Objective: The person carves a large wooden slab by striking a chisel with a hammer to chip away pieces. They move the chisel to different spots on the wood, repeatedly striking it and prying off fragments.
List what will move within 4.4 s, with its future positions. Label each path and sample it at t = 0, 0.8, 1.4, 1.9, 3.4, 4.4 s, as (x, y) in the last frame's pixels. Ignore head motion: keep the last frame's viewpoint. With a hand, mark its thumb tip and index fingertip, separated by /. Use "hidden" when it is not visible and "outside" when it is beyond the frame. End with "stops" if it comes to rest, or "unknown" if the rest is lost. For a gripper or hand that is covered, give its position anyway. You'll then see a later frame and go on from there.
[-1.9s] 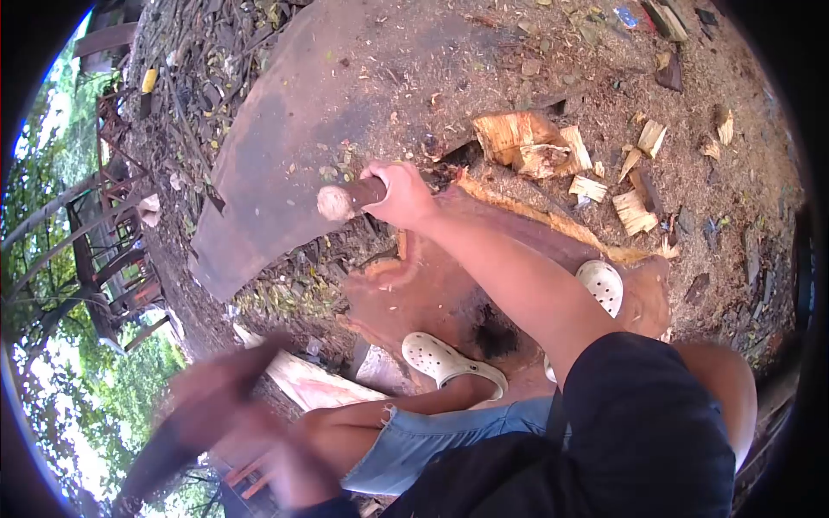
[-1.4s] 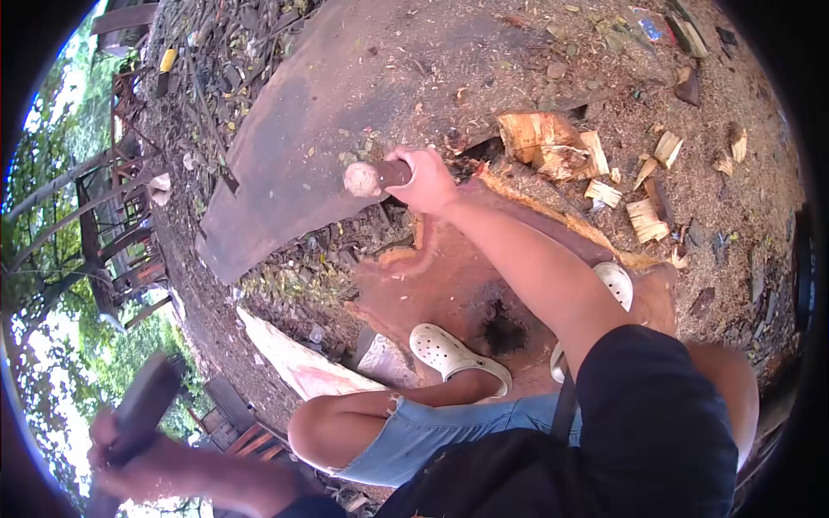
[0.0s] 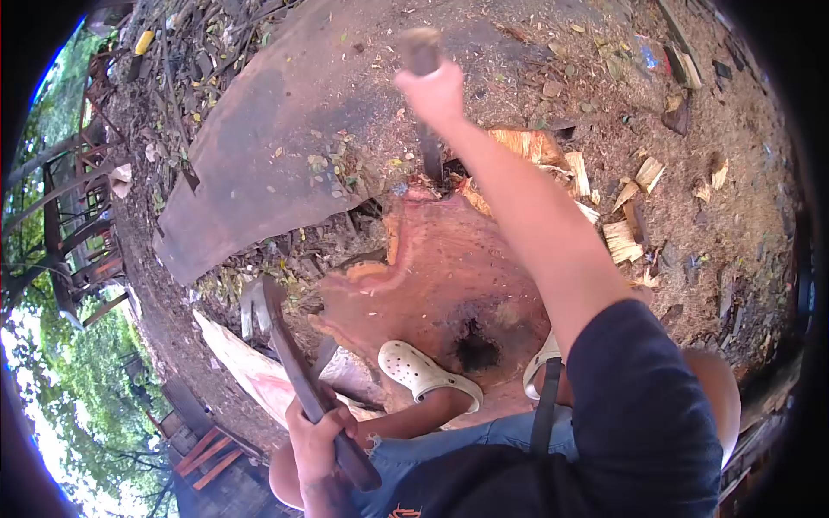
claw hammer with dark handle: (293, 363) (312, 383) (296, 420) (295, 425) (304, 413) (230, 439)
wooden-handled chisel: (426, 97) (400, 115) (317, 187) (322, 179) (328, 170) (313, 192)
left hand: (341, 412)/(332, 400) (365, 439)/(356, 431) (343, 477)/(335, 455) (340, 477)/(333, 457) (345, 462)/(336, 442) (272, 473)/(246, 444)
right hand: (409, 77)/(418, 77) (356, 125)/(359, 102) (296, 216)/(287, 188) (293, 210)/(300, 180) (297, 195)/(308, 177) (302, 223)/(304, 204)

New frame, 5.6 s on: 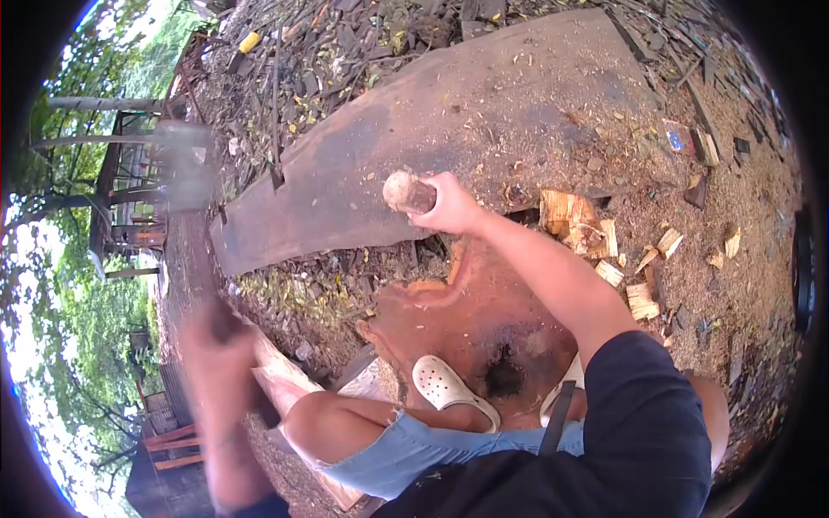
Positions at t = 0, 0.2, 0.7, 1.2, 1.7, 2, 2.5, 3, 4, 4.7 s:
claw hammer with dark handle: (197, 265) (63, 351) (79, 357) (109, 360) (235, 278) (190, 319) (76, 319) (67, 364) (277, 311) (294, 277)
wooden-handled chisel: (424, 198) (424, 195) (425, 192) (428, 192) (428, 195) (426, 196) (423, 197) (420, 198) (518, 146) (360, 116)
left hand: (233, 330)/(223, 318) (123, 340)/(116, 321) (96, 330)/(94, 317) (112, 342)/(122, 329) (276, 338)/(265, 319) (261, 307)/(239, 290) (124, 331)/(110, 306) (114, 352)/(100, 337) (286, 351)/(300, 343) (294, 282)/(311, 279)
right hand: (415, 215)/(415, 200) (415, 214)/(414, 198) (415, 208)/(411, 195) (415, 211)/(414, 199) (419, 213)/(419, 201) (417, 215)/(419, 205) (413, 218)/(415, 206) (412, 217)/(410, 203) (517, 113)/(527, 114) (341, 115)/(354, 107)

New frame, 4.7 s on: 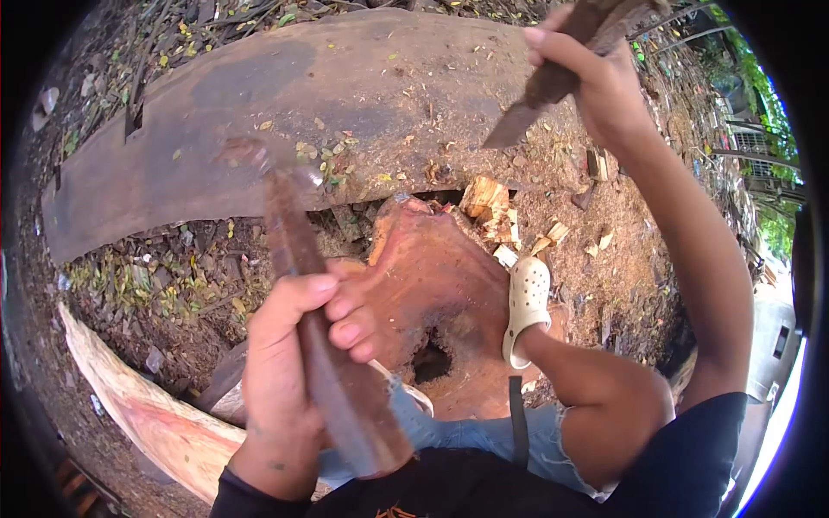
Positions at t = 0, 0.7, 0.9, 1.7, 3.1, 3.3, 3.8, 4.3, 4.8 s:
claw hammer with dark handle: (301, 265) (387, 301) (404, 330) (407, 442) (278, 460) (283, 433) (298, 418) (304, 432) (307, 409)
wooden-handled chisel: (567, 62) (531, 99) (517, 97) (435, 127) (401, 183) (420, 191) (438, 174) (436, 180) (422, 175)
left hand: (315, 277)/(336, 268) (432, 336)/(423, 346) (462, 364)/(440, 370) (458, 466)/(439, 454) (300, 506)/(306, 465) (298, 481)/(308, 442) (310, 462)/(323, 425) (314, 477)/(328, 437) (332, 460)/(331, 419)
right hand: (534, 37)/(549, 42) (512, 93)/(514, 97) (501, 95)/(495, 90) (408, 169)/(408, 152) (373, 189)/(385, 167) (395, 195)/(408, 176) (404, 180)/(421, 176) (399, 194)/(413, 181) (395, 192)/(402, 176)

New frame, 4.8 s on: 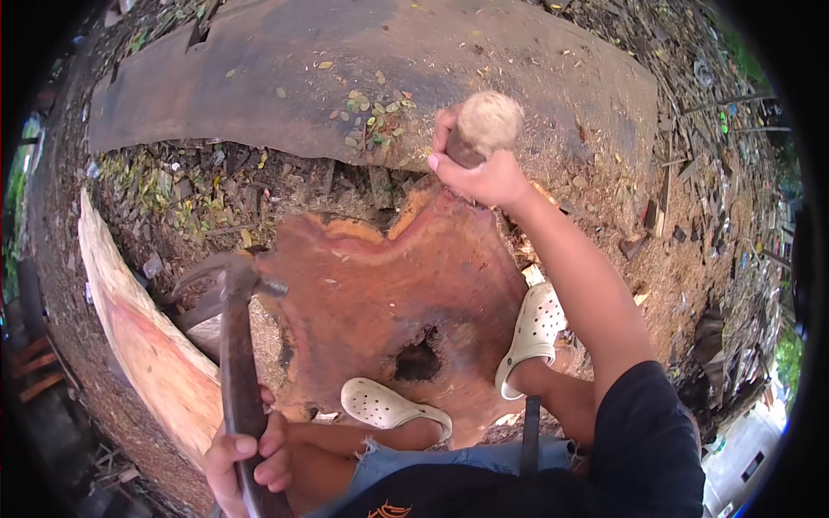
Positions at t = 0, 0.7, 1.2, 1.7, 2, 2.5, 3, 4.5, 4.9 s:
claw hammer with dark handle: (240, 369) (449, 149) hidden hidden (374, 305) (436, 298) (273, 290) (264, 342) (322, 336)
wooden-handled chisel: (469, 146) (480, 154) (465, 148) (450, 149) (452, 161) (446, 149) (438, 157) (795, 278) (588, 110)
left hand: (241, 437)/(265, 390) (508, 334)/(461, 300) unknown
right hand: (432, 158)/(445, 140) (464, 168)/(473, 141) (457, 173)/(454, 136) (444, 174)/(444, 125) (454, 181)/(450, 142) (439, 176)/(440, 140) (436, 193)/(432, 155) unknown

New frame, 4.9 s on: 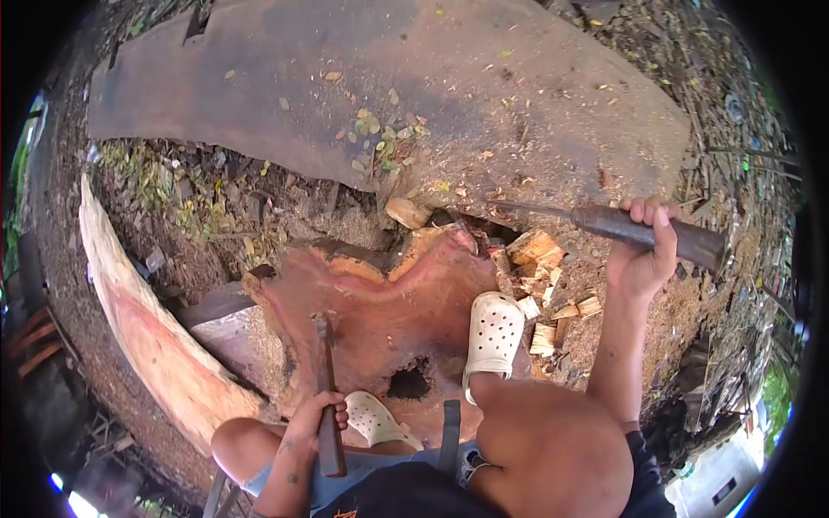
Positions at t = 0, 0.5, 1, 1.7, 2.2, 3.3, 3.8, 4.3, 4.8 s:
claw hammer with dark handle: (325, 382) (314, 369) (312, 372) (323, 388) (337, 384) (339, 387) (346, 414) (384, 458) hidden
wooden-handled chisel: (615, 225) (535, 145) (503, 239) (471, 265) (477, 272) (464, 289) (468, 296) (471, 299) (457, 290)
left hand: (339, 397)/(338, 394) (323, 378)/(332, 370) (321, 373)/(332, 369) (335, 375)/(344, 378) (348, 376)/(347, 378) (351, 381)/(351, 382) (361, 418)/(353, 401) (410, 474)/(386, 473) outside
right hand: (663, 216)/(666, 213) (555, 128)/(566, 123) (473, 243)/(490, 234) (444, 278)/(451, 252) (450, 293)/(454, 254) (449, 326)/(451, 264) (459, 324)/(461, 280) (464, 329)/(468, 309) (452, 318)/(455, 288)

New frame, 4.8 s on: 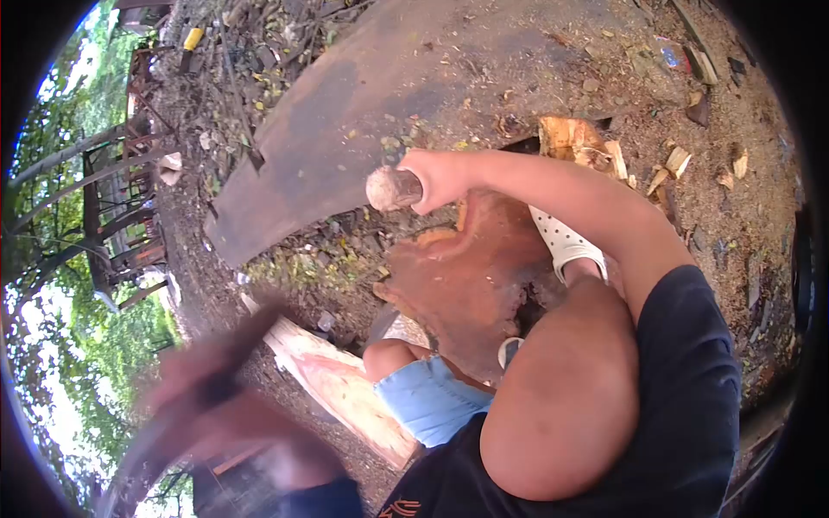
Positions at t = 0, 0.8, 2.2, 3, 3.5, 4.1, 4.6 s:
claw hammer with dark handle: (168, 421) (225, 328) (138, 447) (310, 368) (320, 369) (320, 365) (330, 338)
wooden-handled chisel: (407, 189) (398, 186) (405, 190) (443, 155) (432, 164) (427, 168) (425, 170)
left hand: (275, 361)/(272, 354) (278, 364)/(267, 352) (106, 465)/(107, 450) (355, 379)/(343, 368) (358, 379)/(349, 368) (360, 376)/(350, 367) (375, 350)/(359, 344)
right hand: (415, 207)/(410, 190) (412, 199)/(405, 180) (413, 211)/(399, 188) (426, 175)/(429, 165) (425, 189)/(427, 174) (424, 188)/(425, 174) (426, 194)/(419, 177)

